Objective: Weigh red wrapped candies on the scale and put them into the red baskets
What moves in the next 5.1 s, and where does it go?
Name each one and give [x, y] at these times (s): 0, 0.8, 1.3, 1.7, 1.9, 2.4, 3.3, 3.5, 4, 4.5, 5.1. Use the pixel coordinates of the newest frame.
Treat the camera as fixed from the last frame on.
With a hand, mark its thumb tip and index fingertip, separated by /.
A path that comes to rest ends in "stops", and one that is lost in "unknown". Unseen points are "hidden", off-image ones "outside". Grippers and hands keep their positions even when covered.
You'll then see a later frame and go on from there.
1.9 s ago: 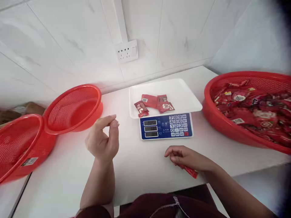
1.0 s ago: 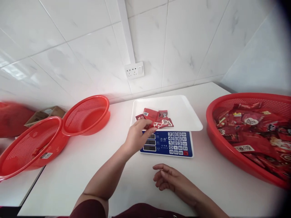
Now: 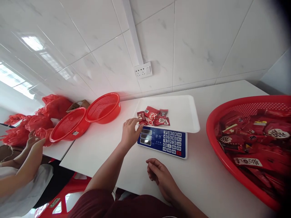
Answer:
red plastic basket: [103, 108] [103, 108] [100, 109] [107, 118] stops
red and white patterned candy: [151, 118] [151, 118] [151, 118] [151, 118] [151, 118] [151, 118] [151, 118] [151, 118] [155, 114] [159, 111] [164, 109]
dark red candy with yellow mark: [142, 116] [142, 116] [142, 116] [142, 116] [142, 116] [145, 118] [116, 128] [111, 129] stops
left hand: [142, 124]/[141, 121] [111, 121]/[106, 114] [109, 119]/[110, 116] [123, 128]/[125, 120] [138, 130]/[139, 115] [143, 122]/[148, 114] [121, 114]/[120, 106] [127, 117]/[127, 109] [120, 121]/[120, 116] [113, 122]/[114, 118] [113, 123]/[115, 119]
right hand: [147, 161]/[146, 164] [144, 165]/[144, 165] [138, 164]/[138, 162] [135, 157]/[134, 152] [133, 159]/[132, 155] [138, 159]/[138, 154] [150, 127]/[152, 119] [146, 120]/[151, 109] [149, 117]/[152, 111] [153, 112]/[153, 111] [155, 110]/[154, 110]

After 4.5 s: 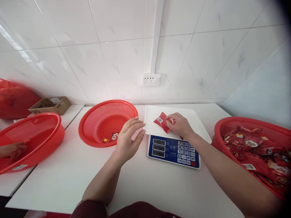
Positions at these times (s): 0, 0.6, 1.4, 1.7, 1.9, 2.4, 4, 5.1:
red and white patterned candy: [171, 121] [175, 119] [174, 113] [146, 109] [127, 113] [119, 129] stops
bunch of red wrapped candies: [165, 122] [169, 122] [165, 116] [139, 113] [121, 115] [115, 130] stops
left hand: [143, 131]/[146, 126] [144, 132]/[148, 127] [152, 144]/[157, 140] [158, 160]/[162, 153] [154, 162]/[158, 155] [151, 156]/[155, 149] [155, 142]/[156, 136] [156, 141]/[156, 136]
right hand: [168, 121]/[166, 120] [172, 119]/[170, 119] [169, 114]/[166, 114] [141, 110]/[137, 110] [120, 113]/[117, 114] [125, 118]/[123, 113] [235, 155]/[228, 146] [256, 135]/[261, 134]

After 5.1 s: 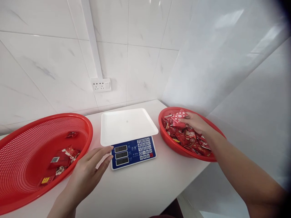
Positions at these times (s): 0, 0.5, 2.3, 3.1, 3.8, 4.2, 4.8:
red candy with white dots: [180, 116] [150, 121] [111, 137] stops
plain red packet: [179, 124] [154, 128] [135, 129] stops
red candy with white lettering: hidden hidden hidden [133, 122] [134, 121] [170, 118] hidden
right hand: [177, 120]/[179, 118] [151, 123]/[150, 120] unknown

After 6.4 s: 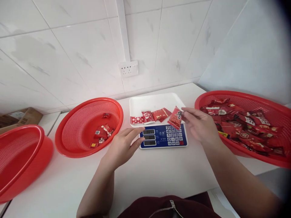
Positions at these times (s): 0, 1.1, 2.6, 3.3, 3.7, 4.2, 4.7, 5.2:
red candy with black lettering: [176, 117] [171, 164] [171, 167] [171, 167] [174, 160] [186, 178] [179, 172] [175, 170]
left hand: [144, 139]/[145, 130] [157, 143]/[154, 134] [158, 109]/[154, 112] [154, 106]/[153, 101] [165, 138]/[161, 126] [193, 180]/[185, 158] [185, 173]/[182, 162] [182, 169]/[179, 161]
right hand: [181, 113]/[178, 110] [169, 159]/[159, 157] [169, 163]/[160, 160] [169, 164]/[160, 160] [176, 157]/[165, 151] [216, 144]/[200, 136] [211, 123]/[201, 117] [234, 122]/[224, 115]

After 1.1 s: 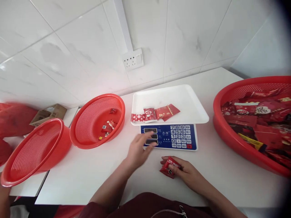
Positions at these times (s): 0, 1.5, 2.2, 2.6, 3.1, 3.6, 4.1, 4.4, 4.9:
red candy with black lettering: [170, 168] [170, 170] [170, 170] [172, 164] [181, 187] [176, 179] [173, 175] stops
left hand: [154, 144]/[153, 133] [161, 106]/[157, 109] [156, 102]/[156, 97] [158, 143]/[157, 128] [187, 193]/[186, 165] [181, 182]/[182, 168] [179, 177]/[181, 165] stops
right hand: [167, 163]/[159, 158] [166, 167]/[160, 160] [166, 167]/[160, 160] [174, 163]/[165, 153] [227, 159]/[208, 143] [236, 125]/[222, 115] [278, 126]/[262, 115] [265, 114]/[249, 106] [255, 103]/[250, 112]

